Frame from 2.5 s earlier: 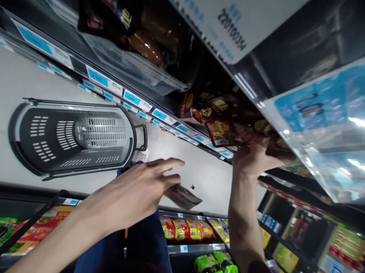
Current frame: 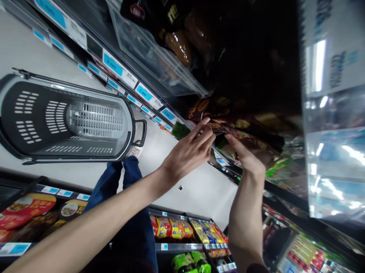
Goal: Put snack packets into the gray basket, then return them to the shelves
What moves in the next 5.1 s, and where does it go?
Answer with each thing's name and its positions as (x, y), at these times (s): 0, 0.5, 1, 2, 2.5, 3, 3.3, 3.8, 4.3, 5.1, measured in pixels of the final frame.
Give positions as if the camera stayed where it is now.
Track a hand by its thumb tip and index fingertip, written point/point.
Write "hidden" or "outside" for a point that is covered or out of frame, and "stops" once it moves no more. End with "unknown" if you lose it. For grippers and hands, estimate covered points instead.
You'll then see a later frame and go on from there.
maroon snack packets with yellow lettering: (241, 130) (239, 124) (236, 117) (241, 129) (243, 134) (238, 128) (237, 127) (216, 114) (224, 122) (224, 122)
beige and green snack packet: (197, 140) (198, 138) (197, 137) (202, 145) (197, 145) (199, 146) (201, 148) (183, 154) (199, 185) (285, 195)
left hand: (202, 148)/(209, 140) (205, 145)/(211, 139) (203, 143)/(207, 141) (203, 139)/(205, 148) (201, 141)/(205, 145) (203, 146)/(213, 148) (203, 149)/(216, 144) (193, 161)/(191, 156) (203, 190)/(205, 175) (255, 178)/(254, 172)

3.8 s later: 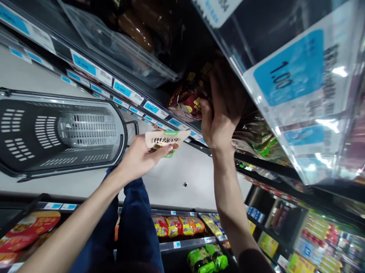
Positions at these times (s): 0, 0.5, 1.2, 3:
maroon snack packets with yellow lettering: (192, 97) (201, 104) stops
beige and green snack packet: (165, 142) (185, 168) (275, 168) hidden
left hand: (175, 146)/(175, 143) (189, 172)/(191, 158) (243, 156)/(243, 151) (218, 170)/(223, 164)
right hand: (199, 102)/(198, 93) (205, 170)/(212, 153) (260, 174)/(269, 178) unknown

